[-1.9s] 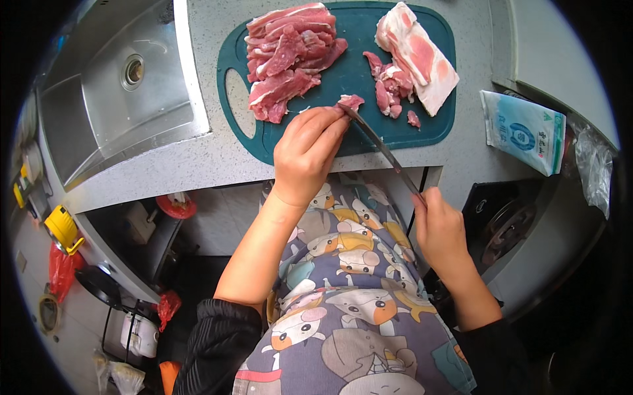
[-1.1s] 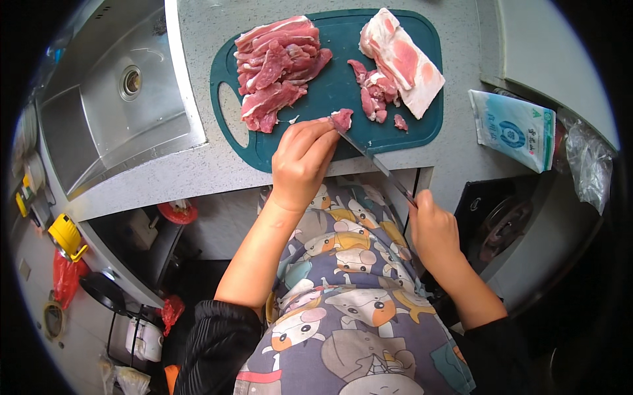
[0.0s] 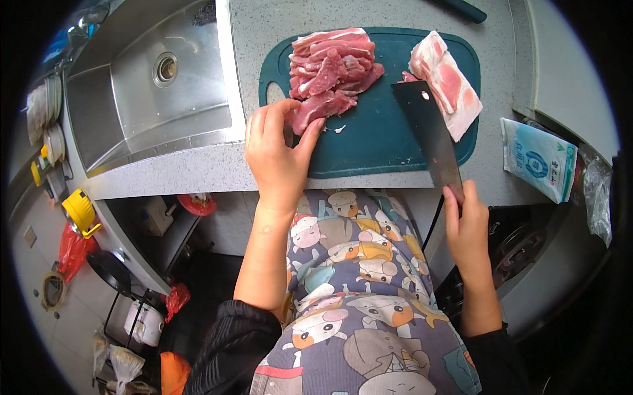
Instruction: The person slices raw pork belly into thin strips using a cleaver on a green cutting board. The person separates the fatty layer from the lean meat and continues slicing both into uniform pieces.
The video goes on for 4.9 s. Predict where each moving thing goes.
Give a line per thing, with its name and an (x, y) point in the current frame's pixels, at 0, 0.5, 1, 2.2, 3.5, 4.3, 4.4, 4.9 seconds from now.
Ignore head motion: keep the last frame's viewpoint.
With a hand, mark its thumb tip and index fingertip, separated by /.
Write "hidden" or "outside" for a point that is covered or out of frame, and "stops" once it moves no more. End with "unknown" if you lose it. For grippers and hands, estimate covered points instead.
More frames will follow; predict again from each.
steel cleaver: (428, 133) (428, 132) (425, 137) (437, 136) (414, 153) (408, 153) (399, 156) (454, 136)
lean pork slice: (318, 108) (332, 128) (370, 137) (384, 140) (378, 130) (392, 133) (391, 132) (384, 137)
left hand: (316, 123)/(297, 108) (336, 134)/(317, 125) (359, 148)/(352, 132) (374, 143)/(379, 127) (364, 168)/(378, 151) (366, 168)/(374, 157) (361, 170)/(368, 160) (360, 134)/(369, 116)
right hand: (445, 192)/(453, 197) (445, 191)/(452, 197) (440, 197)/(449, 201) (449, 196)/(456, 199) (473, 174)/(475, 168) (464, 184)/(468, 177) (455, 183)/(459, 175) (461, 193)/(469, 193)

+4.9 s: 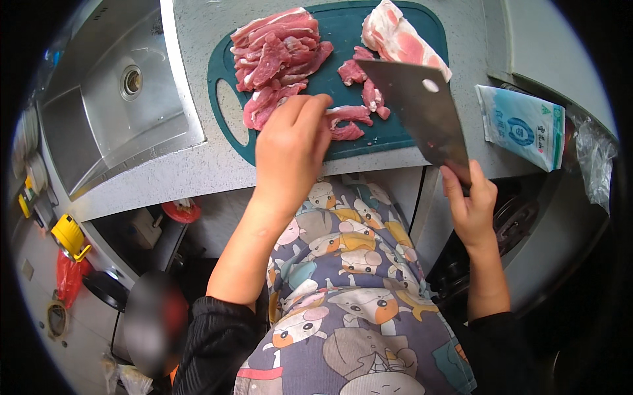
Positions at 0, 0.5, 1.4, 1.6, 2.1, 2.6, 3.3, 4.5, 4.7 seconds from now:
steel cleaver: (425, 111) (417, 115) (356, 134) (377, 162) (382, 141) (373, 143) (387, 122) (384, 153) (351, 138)
lean pork slice: (346, 120) (350, 117) (347, 115) (354, 119) (336, 124) (349, 107) hidden hidden hidden
lean pork slice: (261, 107) (261, 107) (261, 107) (261, 107) (261, 107) (261, 107) (259, 111) (305, 118) (306, 113)
left hand: (320, 121)/(326, 101) (352, 128)/(349, 118) (336, 136)/(336, 126) (339, 137)/(338, 128) (341, 133)/(330, 114) (259, 120)/(242, 107) (255, 120)/(244, 112) (323, 157)/(327, 141) (315, 153)/(316, 138)
right hand: (439, 171)/(448, 171) (429, 178)/(437, 177) (383, 197)/(393, 193) (396, 214)/(405, 211) (411, 195)/(418, 191) (412, 191)/(418, 188) (413, 183)/(419, 182) (442, 188)/(443, 181) (428, 164)/(424, 157)

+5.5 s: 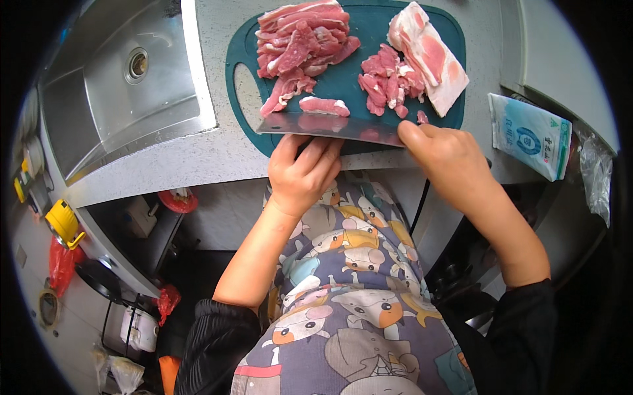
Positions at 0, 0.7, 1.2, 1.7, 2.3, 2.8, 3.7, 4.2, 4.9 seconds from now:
steel cleaver: (334, 127) (375, 118) (369, 118) (362, 126) (364, 126) (414, 103) (365, 156) (399, 114) (402, 98)
lean pork slice: (324, 108) (348, 110) (346, 108) (329, 156) (275, 238) (355, 115) (356, 122) (361, 110) hidden
left hand: (327, 156)/(337, 136) (342, 143)/(343, 127) (341, 139)/(337, 125) (327, 161)/(329, 154) (287, 264)/(278, 243) (352, 145)/(357, 116) (332, 134)/(333, 122) (356, 136)/(357, 114) (294, 104)/(277, 87)
right hand: (421, 150)/(416, 138) (431, 154)/(445, 149) (425, 153)/(438, 146) (426, 154)/(433, 146) (424, 156)/(434, 153) (444, 171)/(453, 169) (393, 206)/(403, 205) (413, 188)/(423, 188) (426, 163)/(434, 164)

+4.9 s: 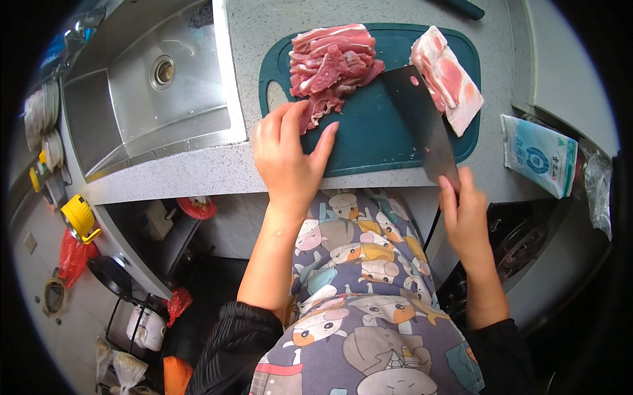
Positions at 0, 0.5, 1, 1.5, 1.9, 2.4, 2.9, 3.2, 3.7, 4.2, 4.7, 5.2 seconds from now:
steel cleaver: (420, 118) (427, 134) (388, 156) (360, 158) (350, 144) (408, 133) (418, 135) (414, 133) (412, 133) (374, 160) (366, 141) (385, 151)
ragged pork strip: (316, 109) (370, 138) (354, 141) (359, 136) (364, 136) (369, 123) hidden hidden hidden hidden hidden hidden
short lean pork slice: (327, 69) (327, 69) (327, 69) (327, 69) (327, 69) (327, 69) (327, 69) (330, 69) (360, 134) (360, 132) (363, 130) (375, 125)
left hand: (321, 122)/(306, 105) (369, 152)/(359, 134) (347, 158)/(347, 153) (340, 155)/(343, 144) (347, 158)/(350, 149) (359, 153)/(362, 139) (329, 131)/(321, 117) (330, 87)/(321, 73) (353, 147)/(346, 135) (351, 160)/(356, 148) (354, 158)/(358, 148) (356, 156)/(360, 144)
right hand: (441, 181)/(449, 182) (438, 201)/(444, 203) (416, 213)/(424, 211) (398, 212)/(407, 209) (396, 202)/(399, 197) (422, 204)/(432, 205) (439, 193)/(448, 195) (433, 191)/(442, 194) (431, 193)/(441, 194) (412, 213)/(420, 209) (404, 196)/(416, 195) (416, 205)/(426, 204)

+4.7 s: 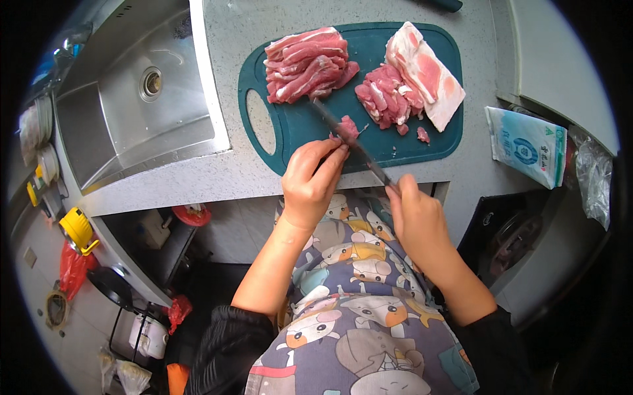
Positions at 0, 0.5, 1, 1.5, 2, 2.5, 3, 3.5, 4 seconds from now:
steel cleaver: (350, 141) (370, 150) (405, 160) (395, 142) (400, 138) (400, 140) (399, 138) (375, 150) (318, 149)
short lean pork slice: (345, 130) (357, 125) (360, 123) hidden hidden hidden hidden hidden hidden
long pork strip with fat streak: (312, 78) (312, 78) (312, 78) (312, 78) (321, 71) (332, 133) (332, 129) (324, 142) (324, 138)
left hand: (339, 158)/(341, 149) (341, 157)/(343, 144) (338, 149)/(334, 131) (315, 143)/(308, 130) (308, 99)/(303, 86) (314, 150)/(302, 144) (332, 157)/(333, 146) (323, 172)/(321, 164) (319, 167)/(316, 156)
right hand: (391, 194)/(403, 192) (403, 202)/(413, 201) (428, 215)/(437, 216) (423, 198)/(433, 200) (424, 191)/(432, 193) (422, 191)/(432, 193) (422, 195)/(430, 196) (413, 204)/(421, 202) (377, 203)/(379, 194)

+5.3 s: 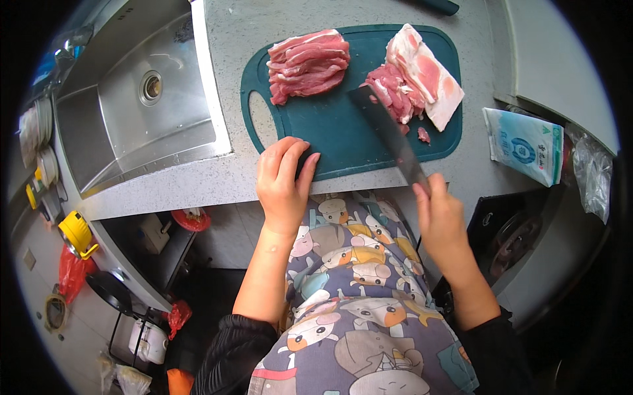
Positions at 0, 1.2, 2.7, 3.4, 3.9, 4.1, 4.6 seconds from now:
steel cleaver: (388, 131) (394, 116) (339, 92) (329, 78) (343, 94) (314, 61) (357, 98)
stack of sliced pork belly: (308, 65) (319, 69) (337, 105) (334, 98) (340, 106) (333, 102) (322, 116)
left hand: (312, 157)/(303, 148) (315, 93)/(322, 44) (329, 97)/(322, 95) (330, 97)/(322, 93) (329, 96)/(323, 91) (326, 95)/(320, 92) (284, 128)/(276, 113)
right hand: (412, 190)/(423, 191) (407, 177)/(413, 178) (361, 166)/(376, 160) (358, 145)/(369, 138) (372, 157)/(382, 148) (355, 131)/(366, 125) (375, 175)/(384, 167)

